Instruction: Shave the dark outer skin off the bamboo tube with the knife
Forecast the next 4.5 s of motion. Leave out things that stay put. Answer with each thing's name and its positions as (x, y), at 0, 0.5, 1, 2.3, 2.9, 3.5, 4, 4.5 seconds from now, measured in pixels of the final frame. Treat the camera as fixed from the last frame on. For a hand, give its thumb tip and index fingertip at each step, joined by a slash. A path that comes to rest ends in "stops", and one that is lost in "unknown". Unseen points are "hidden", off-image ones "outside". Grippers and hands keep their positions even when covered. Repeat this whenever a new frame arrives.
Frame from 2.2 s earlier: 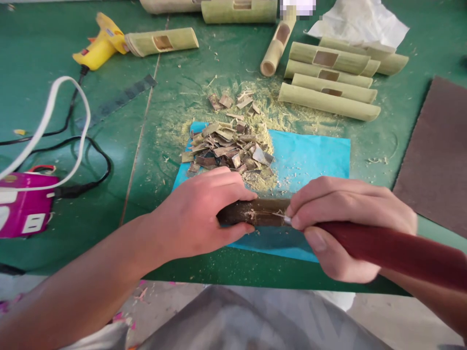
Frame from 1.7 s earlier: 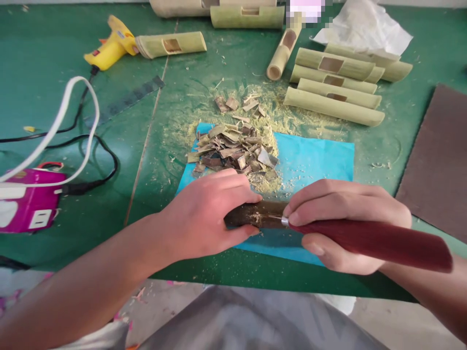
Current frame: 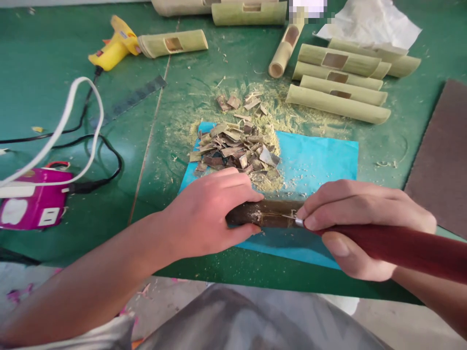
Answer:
red-handled carving knife: (390, 244) (376, 244) (356, 243) (372, 257) (364, 244) (397, 266) (362, 245) (407, 250)
right hand: (314, 237)/(307, 238) (307, 237)/(304, 235) (289, 244)/(287, 240) (301, 236)/(297, 245) (295, 243)/(294, 236) (312, 236)/(310, 248) (294, 245)/(292, 236) (338, 225)/(328, 238)

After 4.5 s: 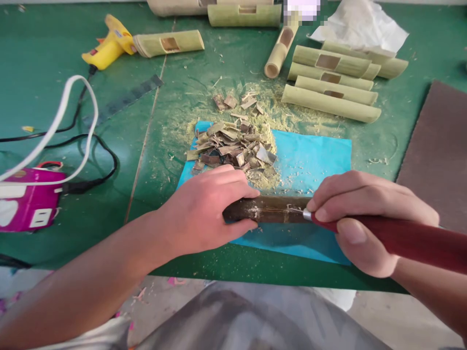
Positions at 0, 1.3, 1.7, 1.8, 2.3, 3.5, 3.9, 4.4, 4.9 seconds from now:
red-handled carving knife: (394, 236) (386, 231) (357, 232) (353, 231) (344, 230) (347, 226) (343, 232) (392, 235) (394, 236)
right hand: (331, 217)/(321, 229) (318, 222)/(311, 230) (295, 233)/(292, 230) (292, 237)/(287, 229) (285, 244)/(282, 231) (285, 234)/(284, 228) (282, 235)/(280, 233) (324, 216)/(313, 228) (327, 220)/(317, 231)

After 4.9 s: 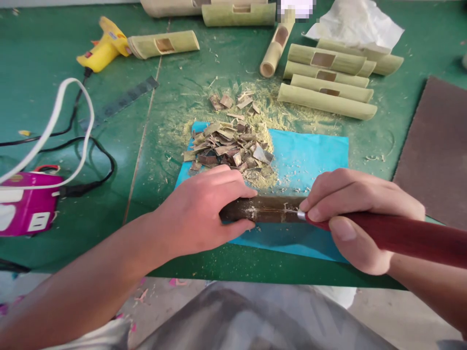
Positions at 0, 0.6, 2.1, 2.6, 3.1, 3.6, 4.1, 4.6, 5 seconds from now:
red-handled carving knife: (388, 232) (397, 234) (217, 182) (229, 212) (229, 196) (229, 207) (223, 211) (220, 230) (210, 224)
dark-skinned bamboo tube: (269, 209) (270, 209) (276, 219) (274, 208) (271, 207) (272, 207) (273, 207) (271, 210) (270, 210)
left hand: (248, 216)/(253, 200) (247, 216)/(253, 199) (237, 192)/(234, 164) (259, 217)/(260, 202) (250, 200)/(261, 191) (248, 206)/(264, 200) (248, 208)/(260, 208) (264, 228)/(272, 224) (256, 220)/(264, 225)
right hand: (323, 218)/(313, 229) (333, 213)/(325, 231) (287, 239)/(301, 180) (290, 219)/(291, 203) (290, 219)/(291, 203) (290, 216)/(291, 200) (290, 218)/(289, 200) (285, 224)/(288, 206) (285, 226)/(289, 205)

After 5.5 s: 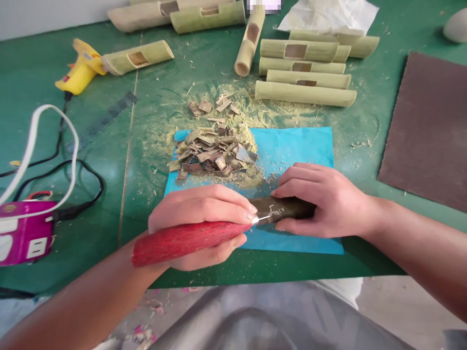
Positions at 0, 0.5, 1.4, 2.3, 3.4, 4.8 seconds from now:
red-handled carving knife: (199, 236) (199, 236) (199, 236) (186, 233) (189, 246) (191, 249)

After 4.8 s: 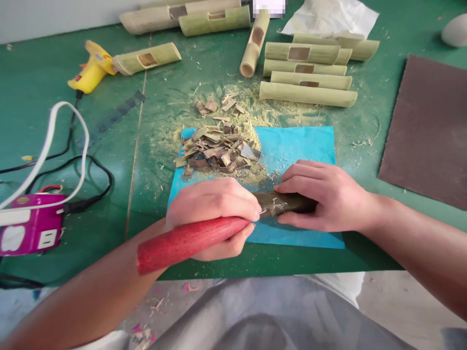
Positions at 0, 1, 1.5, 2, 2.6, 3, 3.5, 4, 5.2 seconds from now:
red-handled carving knife: (200, 237) (153, 232) (197, 228) (171, 232) (143, 241) (196, 230) (207, 233) (171, 236) (191, 233)
left hand: (251, 218)/(263, 225) (232, 213)/(235, 224) (258, 230)/(257, 221) (243, 216)/(241, 220) (232, 214)/(227, 224) (261, 232)/(253, 219) (264, 243)/(264, 223) (242, 218)/(245, 223) (251, 220)/(254, 225)

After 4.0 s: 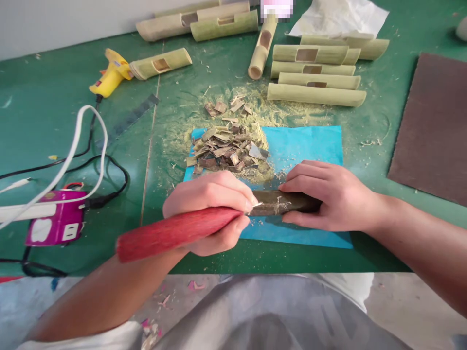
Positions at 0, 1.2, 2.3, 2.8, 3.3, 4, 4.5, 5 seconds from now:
red-handled carving knife: (187, 228) (204, 227) (216, 232) (218, 233) (229, 216) (242, 179) (253, 166) (246, 173)
left hand: (252, 214)/(255, 218) (260, 216)/(264, 221) (270, 252)/(273, 222) (271, 245)/(272, 223) (273, 211)/(272, 203) (276, 198)/(279, 183) (277, 193)/(281, 181) (279, 195)/(277, 187)
right hand: (283, 217)/(284, 198) (283, 217)/(283, 198) (281, 217)/(283, 198) (281, 215)/(282, 197) (282, 204)/(280, 186) (298, 202)/(282, 189) (288, 210)/(280, 188) (286, 209)/(281, 189)

